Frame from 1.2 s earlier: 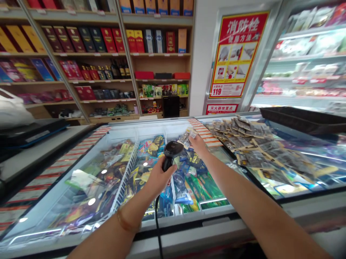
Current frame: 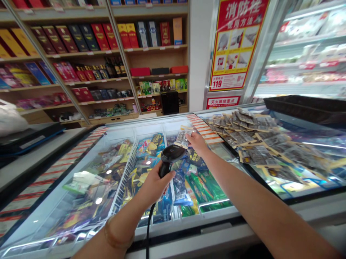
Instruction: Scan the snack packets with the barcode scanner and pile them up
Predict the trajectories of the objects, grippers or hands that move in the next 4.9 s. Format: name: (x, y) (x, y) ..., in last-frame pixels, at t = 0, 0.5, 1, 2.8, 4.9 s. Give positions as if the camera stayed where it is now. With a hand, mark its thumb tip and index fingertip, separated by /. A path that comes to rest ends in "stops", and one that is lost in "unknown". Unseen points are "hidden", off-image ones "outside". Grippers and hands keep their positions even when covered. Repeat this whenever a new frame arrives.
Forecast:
black corded barcode scanner: (171, 157) (97, 141) (88, 147) (152, 147) (129, 139)
small tan snack packet: (184, 137) (148, 142) hidden (109, 142) (109, 142)
left hand: (178, 171)/(172, 168) (110, 142)/(105, 148) (96, 144)/(95, 151) (156, 154)/(155, 157) (134, 142)/(134, 151)
right hand: (183, 134)/(183, 136) (156, 139)/(158, 140) unknown

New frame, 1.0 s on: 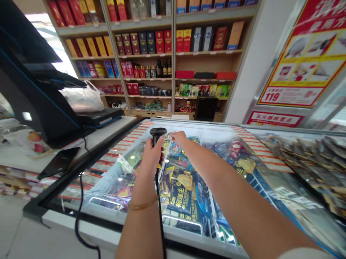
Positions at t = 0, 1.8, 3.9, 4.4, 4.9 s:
black corded barcode scanner: (157, 136) (218, 154) (202, 141) (190, 135) (192, 138)
small tan snack packet: hidden hidden (207, 140) (188, 138) (171, 136)
left hand: (165, 136)/(160, 141) (227, 164)/(215, 164) (211, 146)/(200, 152) (199, 139)/(193, 149) (202, 142)/(194, 149)

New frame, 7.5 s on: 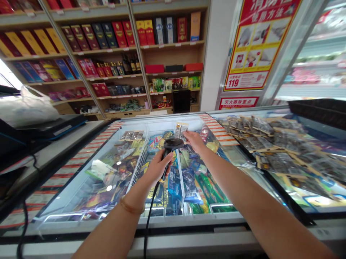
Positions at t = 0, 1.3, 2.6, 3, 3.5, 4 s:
black corded barcode scanner: (171, 147) (117, 142) (162, 141) (172, 144) (174, 144) (176, 146)
small tan snack packet: (181, 132) (139, 134) stops
left hand: (175, 152)/(170, 158) (120, 141)/(122, 149) (169, 143)/(164, 149) (177, 150)/(171, 155) (179, 151)/(173, 156) (181, 152)/(175, 158)
right hand: (182, 131)/(181, 134) (165, 133)/(164, 135) unknown

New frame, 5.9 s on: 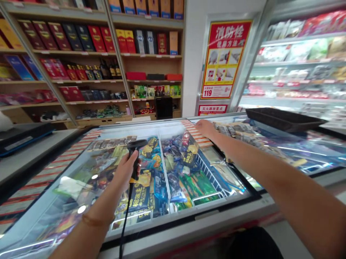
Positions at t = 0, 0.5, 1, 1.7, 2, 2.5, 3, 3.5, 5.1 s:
black corded barcode scanner: (135, 148) (151, 150) (151, 150) (158, 152) (160, 152) (161, 153) (152, 150) (92, 142) (152, 147)
small tan snack packet: hidden hidden (218, 126) (169, 139) (168, 139) (168, 139) (170, 139) (131, 138) (128, 140)
left hand: (140, 150)/(137, 159) (157, 153)/(152, 159) (156, 154)/(152, 161) (161, 158)/(157, 164) (162, 159)/(158, 165) (163, 159)/(159, 166) (156, 153)/(152, 159) (100, 143)/(101, 152) (158, 151)/(153, 155)
right hand: (195, 126)/(196, 126) (219, 132)/(229, 129) (218, 119)/(219, 123) (170, 136)/(172, 139) (171, 138)/(173, 139) (170, 138)/(172, 139) (173, 136)/(173, 138) (134, 137)/(133, 137) (212, 121)/(215, 123)

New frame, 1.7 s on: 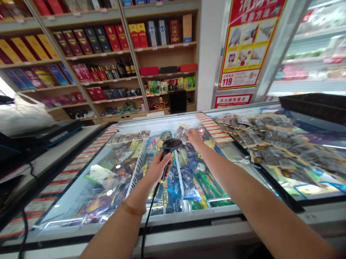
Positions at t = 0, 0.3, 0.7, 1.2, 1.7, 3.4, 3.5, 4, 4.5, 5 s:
black corded barcode scanner: (170, 147) (172, 148) (173, 148) (164, 145) (107, 136) (164, 142) (165, 142) (170, 144) (175, 146) (147, 137)
small tan snack packet: (182, 134) (181, 134) (181, 134) (183, 134) (144, 132) (141, 134) stops
small tan snack packet: hidden hidden hidden hidden hidden (237, 117) (219, 112) (183, 131) (184, 132) (172, 131)
left hand: (173, 154)/(169, 159) (174, 155)/(170, 160) (175, 154)/(171, 161) (168, 148)/(163, 154) (113, 137)/(116, 146) (170, 146)/(165, 151) (171, 146)/(166, 152) (175, 148)/(170, 155) (178, 153)/(173, 157) (151, 138)/(148, 146)
right hand: (183, 131)/(186, 133) (184, 132)/(186, 133) (183, 132)/(185, 134) (186, 130)/(186, 133) (147, 132)/(146, 132) (232, 113)/(236, 115) (218, 114)/(217, 115) (183, 133)/(185, 131) (182, 132)/(184, 132) (178, 130)/(179, 131)

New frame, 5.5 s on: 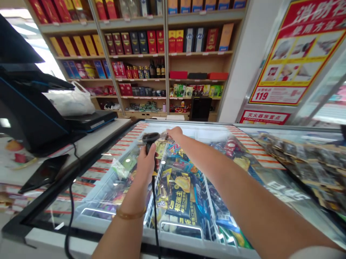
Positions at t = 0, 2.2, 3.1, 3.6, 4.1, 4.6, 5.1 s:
black corded barcode scanner: (150, 140) (218, 154) (222, 160) (170, 138) (145, 147) (202, 144) (203, 152)
small tan snack packet: (164, 135) (189, 140) (189, 140) hidden hidden hidden hidden
small tan snack packet: hidden hidden (230, 144) (200, 137) (170, 138) (178, 138) (178, 138)
left hand: (157, 142)/(154, 149) (228, 163)/(214, 166) (231, 170)/(218, 169) (178, 141)/(172, 147) (153, 148)/(149, 154) (209, 146)/(202, 152) (213, 156)/(202, 160)

